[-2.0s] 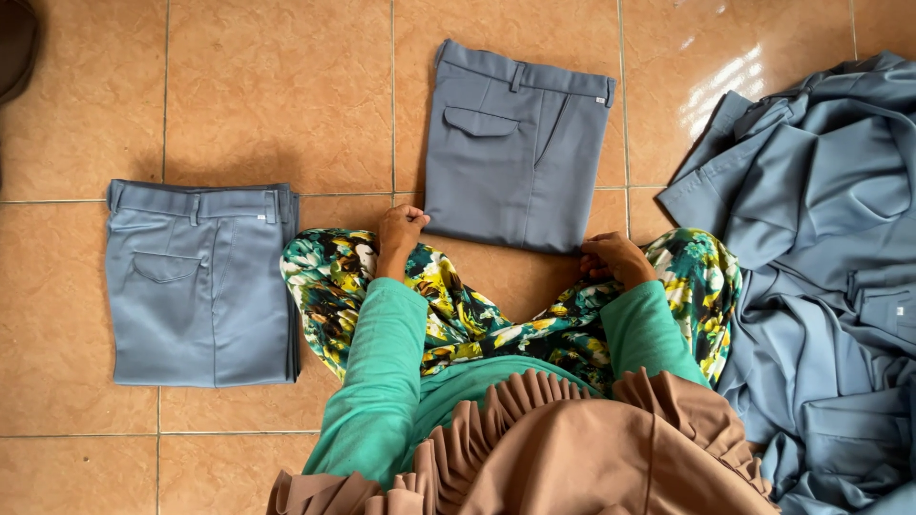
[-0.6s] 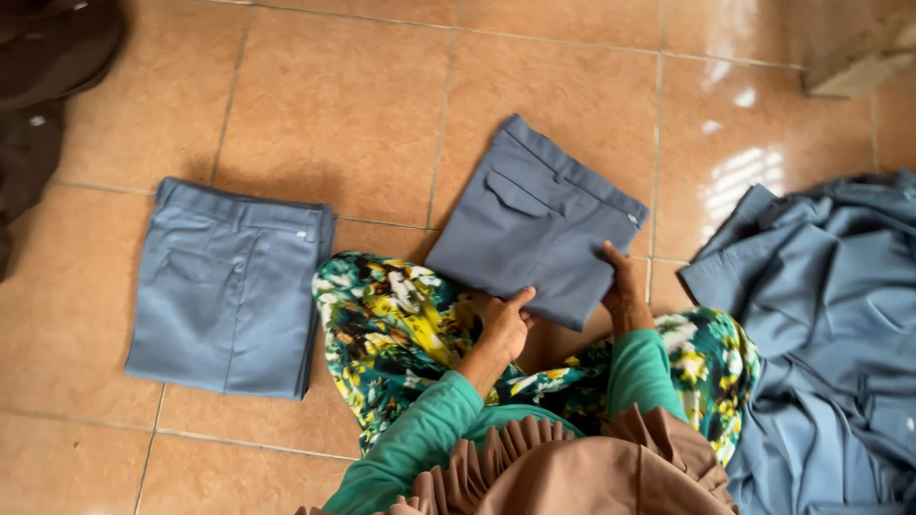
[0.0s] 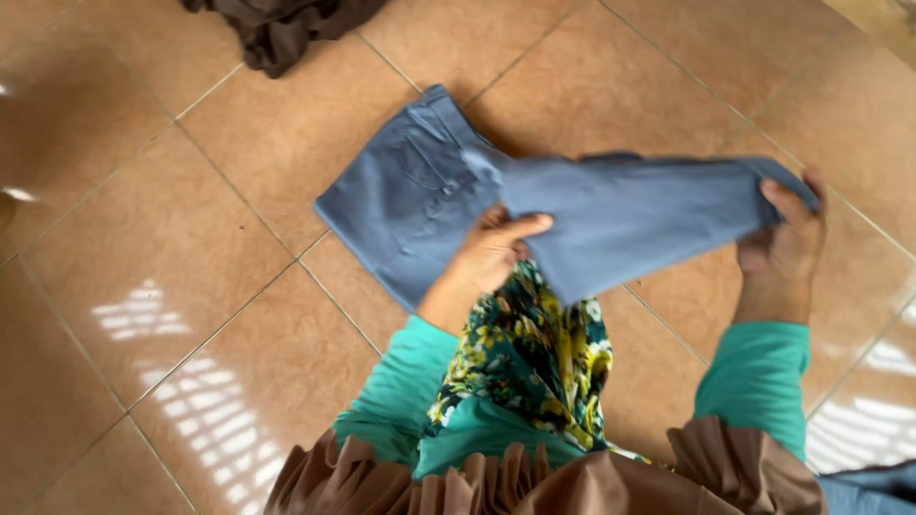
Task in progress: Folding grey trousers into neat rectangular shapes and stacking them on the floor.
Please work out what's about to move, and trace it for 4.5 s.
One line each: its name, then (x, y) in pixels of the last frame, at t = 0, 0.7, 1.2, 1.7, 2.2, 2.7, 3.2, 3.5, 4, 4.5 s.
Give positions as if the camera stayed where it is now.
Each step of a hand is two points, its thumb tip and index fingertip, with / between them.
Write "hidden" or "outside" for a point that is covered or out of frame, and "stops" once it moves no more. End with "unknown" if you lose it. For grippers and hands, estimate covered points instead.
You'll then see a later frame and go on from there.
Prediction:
grey trousers: (637, 215) (419, 200) (419, 198) (572, 201) stops
left hand: (550, 224)/(539, 214) (381, 269)/(353, 261) (371, 269)/(340, 250) (485, 207)/(480, 178) (530, 198)/(523, 173) (620, 247)/(614, 221) (800, 466)/(819, 459) outside outside outside
right hand: (766, 183)/(809, 171) (507, 196)/(526, 173) (531, 194)/(543, 180) (493, 209)/(495, 177) (542, 207)/(556, 177) (639, 269)/(660, 253) (840, 508)/(854, 505) outside outside outside

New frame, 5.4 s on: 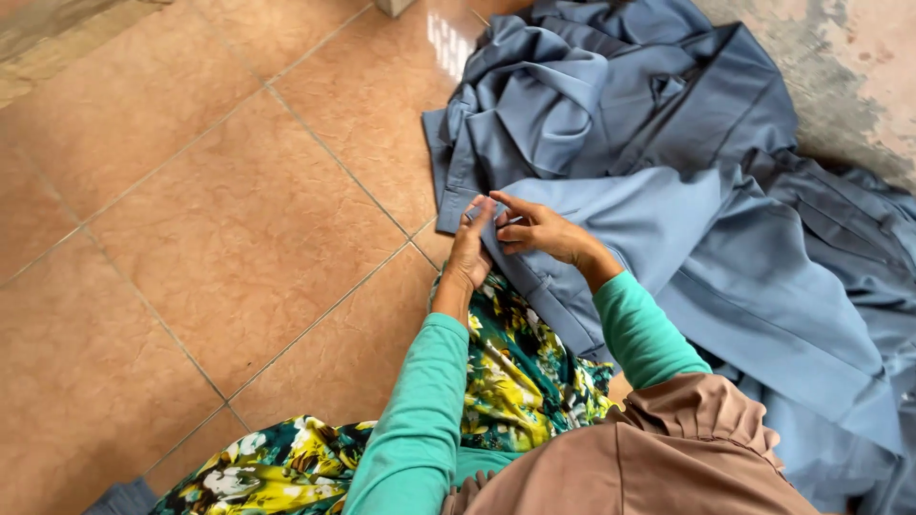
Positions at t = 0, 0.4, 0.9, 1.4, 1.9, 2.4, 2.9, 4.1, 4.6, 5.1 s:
grey trousers: (673, 265) (599, 240) (545, 249) (437, 238) (366, 211) (306, 280) (269, 326) (271, 358) (247, 352) (233, 331)
left hand: (488, 200)/(480, 195) (528, 195)/(530, 138) (476, 180)/(496, 128) (271, 154)/(303, 127) (185, 199)/(199, 169) (164, 366)/(163, 372) (111, 479)/(133, 461) (284, 353)/(281, 352) (206, 347)/(196, 331) (87, 390)/(77, 388)
right hand: (501, 235)/(494, 194) (545, 179)/(531, 143) (539, 198)/(520, 187) (476, 235)/(470, 227) (437, 187)/(450, 183) (364, 292)/(353, 290) (309, 354)/(283, 358) (304, 332)/(293, 342) (275, 361)/(282, 349) (341, 291)/(343, 284)

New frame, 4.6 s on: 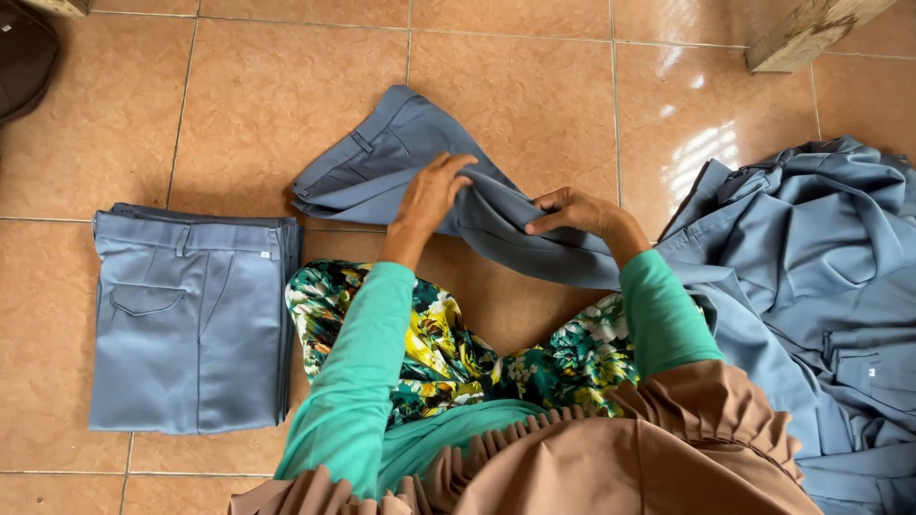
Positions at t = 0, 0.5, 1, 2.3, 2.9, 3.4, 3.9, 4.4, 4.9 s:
grey trousers: (494, 207) (468, 186) (440, 111) (417, 172) stops
left hand: (467, 179)/(474, 162) (340, 136)/(336, 129) (278, 97)/(280, 79) (431, 245)/(431, 235) (428, 253)/(425, 248) (428, 254)/(426, 250) (486, 216)/(486, 203) (468, 159)/(468, 134) (553, 235)/(561, 211)
right hand: (525, 232)/(530, 228) (598, 225)/(597, 222) (623, 149)/(627, 143) (584, 242)/(607, 232) (588, 251)/(599, 253) (595, 255)/(606, 257) (578, 218)/(600, 193) (553, 219)/(568, 198) (556, 222)/(569, 197)

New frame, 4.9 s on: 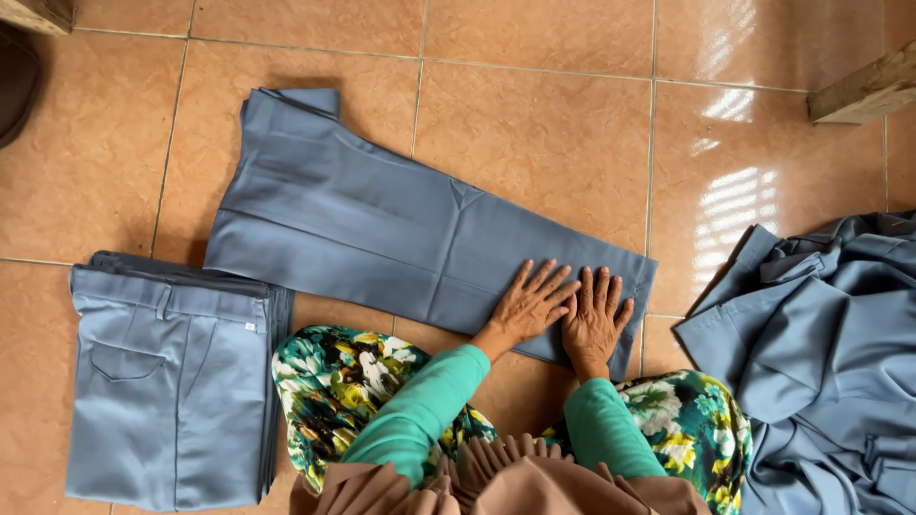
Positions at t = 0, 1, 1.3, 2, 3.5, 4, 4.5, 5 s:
grey trousers: (418, 236) (418, 236) (418, 236) (420, 234) (476, 246) (444, 232) (437, 245) (436, 249)
left hand: (568, 311)/(579, 283) (489, 264)/(487, 235) (486, 263)/(480, 233) (487, 260)/(474, 227) (526, 242)/(551, 246) (463, 265)/(448, 247) (459, 288)/(434, 266) (486, 269)/(483, 242)
right hand: (572, 297)/(589, 269) (576, 289)/(592, 266) (493, 273)/(500, 243) (598, 312)/(641, 306) (581, 249)/(607, 219) (587, 316)/(614, 299) (592, 289)/(604, 262) (554, 274)/(566, 249)

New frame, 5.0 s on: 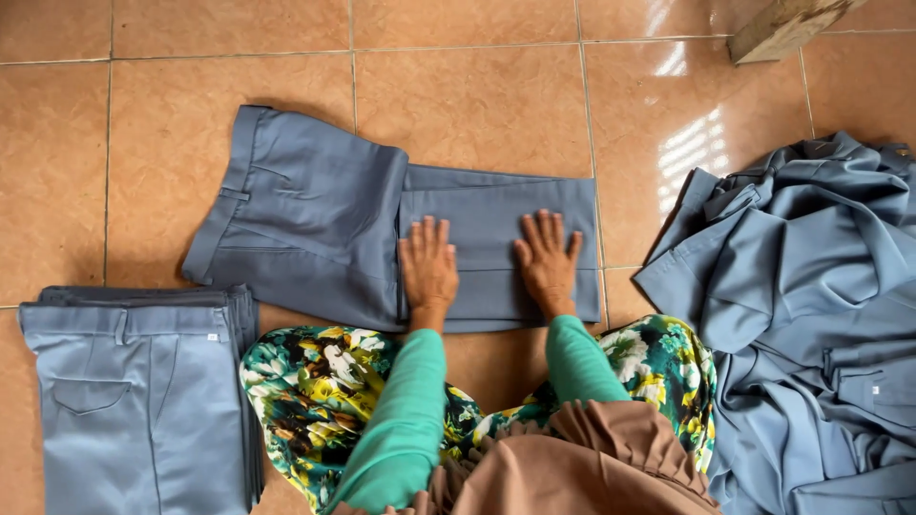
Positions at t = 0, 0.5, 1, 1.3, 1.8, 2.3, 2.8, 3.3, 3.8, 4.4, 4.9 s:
grey trousers: (394, 232) (394, 232) (394, 232) (394, 232) (412, 246) (528, 250) (483, 235) (480, 233) (481, 244) stops
left hand: (450, 246)/(443, 221) (484, 219)/(475, 192) (485, 250)/(467, 219) (445, 273)/(428, 246) (446, 290)/(431, 263) (572, 301)/(567, 277) (386, 240)/(378, 248) (380, 265)/(369, 262) (478, 292)/(487, 263) (487, 239)/(485, 212) (418, 216)/(402, 189)
right hand: (518, 242)/(525, 216) (506, 219)/(513, 192) (538, 229)/(556, 200) (574, 251)/(586, 229) (596, 274)/(603, 263) (631, 284)/(644, 249) (446, 283)/(452, 255) (509, 306)/(503, 272) (490, 274)/(489, 252) (492, 233)/(496, 207) (501, 196)/(497, 175)

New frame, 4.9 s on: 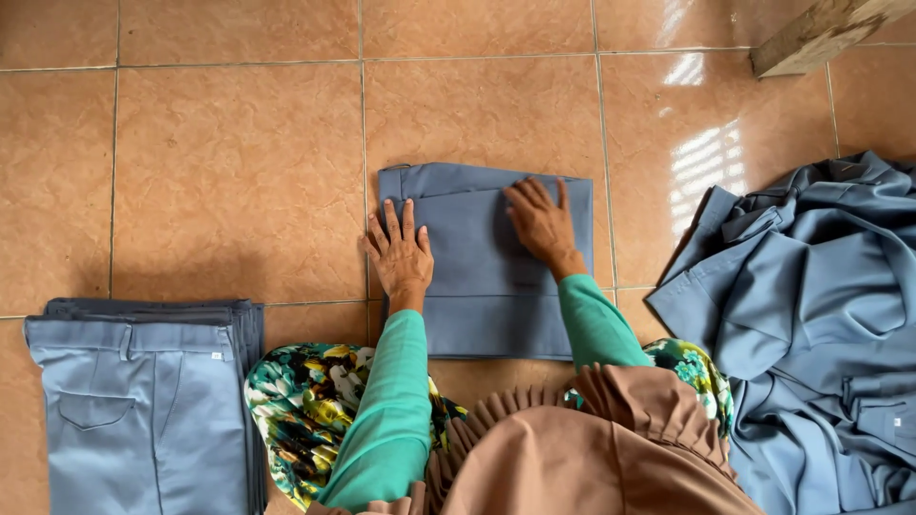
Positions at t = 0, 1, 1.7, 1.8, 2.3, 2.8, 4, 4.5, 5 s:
grey trousers: (487, 260) (487, 260) (490, 266) (491, 267) (432, 303) (452, 266) (471, 250) (477, 247) (489, 218)
left hand: (422, 229)/(407, 201) (419, 230)/(403, 202) (426, 298)/(383, 282) (428, 299)/(396, 293) (399, 339)/(381, 327) (527, 323)/(529, 350) (518, 332)/(501, 296) (518, 322)/(502, 286) (495, 262)/(492, 245)
right hand: (508, 209)/(505, 188) (489, 245)/(501, 215) (502, 351)/(525, 297) (507, 369)/(524, 302) (520, 364)/(496, 322) (527, 325)/(530, 311) (553, 235)/(566, 231) (567, 221)/(574, 216) (573, 294)/(583, 276)

